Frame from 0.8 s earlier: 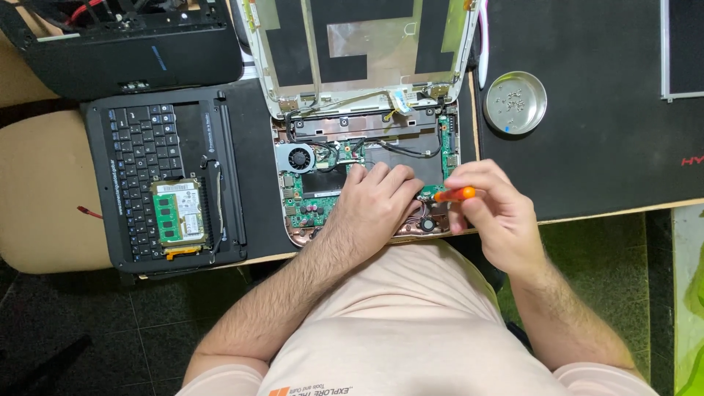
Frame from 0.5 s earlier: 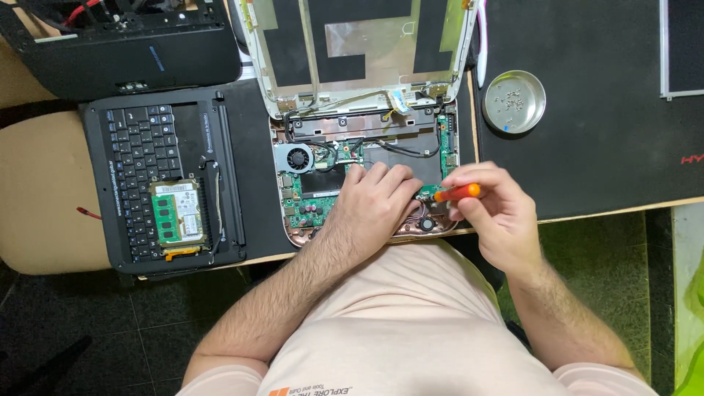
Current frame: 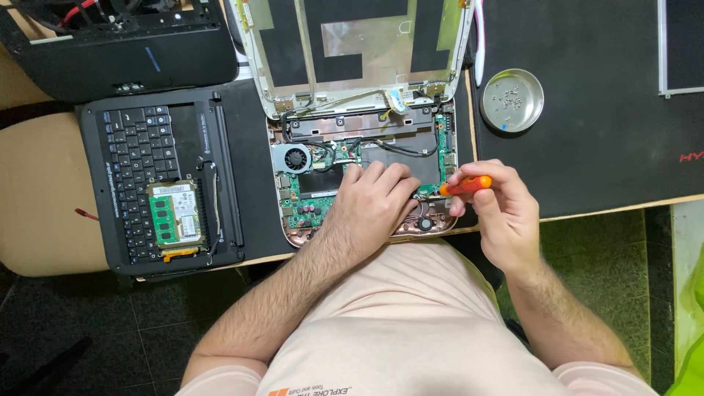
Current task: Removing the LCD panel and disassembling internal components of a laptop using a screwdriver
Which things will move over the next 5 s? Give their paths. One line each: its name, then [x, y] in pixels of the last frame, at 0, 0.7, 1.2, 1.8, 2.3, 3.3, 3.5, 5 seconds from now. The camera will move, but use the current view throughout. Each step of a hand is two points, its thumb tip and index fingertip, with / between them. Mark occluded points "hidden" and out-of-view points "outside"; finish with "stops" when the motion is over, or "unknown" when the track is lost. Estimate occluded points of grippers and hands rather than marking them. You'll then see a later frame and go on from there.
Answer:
orange-handled screwdriver: [461, 187] [582, 112] [582, 105] [488, 107] [486, 105] [471, 101] [475, 103] [473, 95]
left hand: [419, 198]/[414, 184] [417, 201]/[414, 185] [419, 198]/[421, 183] [420, 199]/[418, 186] [419, 199]/[417, 185] [419, 199]/[417, 185] [419, 199]/[415, 185] [437, 202]/[433, 182]
right hand: [485, 190]/[466, 170] [552, 102]/[553, 102] [554, 98]/[551, 100] [463, 109]/[490, 93] [463, 107]/[505, 79] [499, 87]/[478, 88] [484, 100]/[497, 80] [498, 85]/[483, 75]

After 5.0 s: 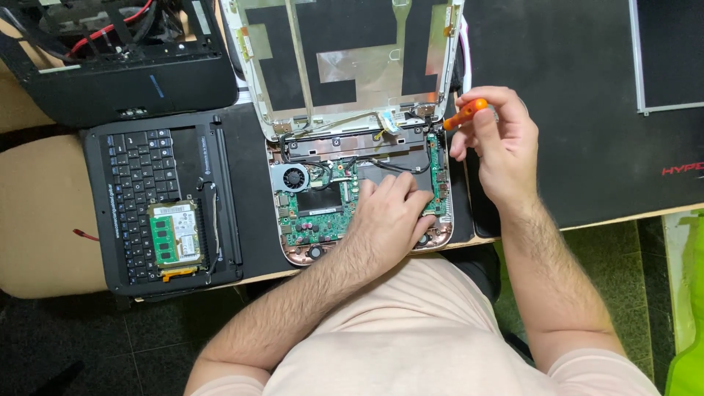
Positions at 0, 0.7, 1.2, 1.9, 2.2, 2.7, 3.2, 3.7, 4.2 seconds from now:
orange-handled screwdriver: [462, 116] [460, 116] [462, 114] [462, 117] [466, 116] [478, 115] [501, 112] [568, 110] [585, 111]
right hand: [485, 107]/[470, 97] [461, 117]/[472, 99] [484, 110]/[463, 90] [482, 113]/[467, 97] [491, 114]/[470, 94] [507, 115]/[483, 92] [540, 112]/[519, 86] [531, 108]/[536, 106] [556, 105]/[555, 109]

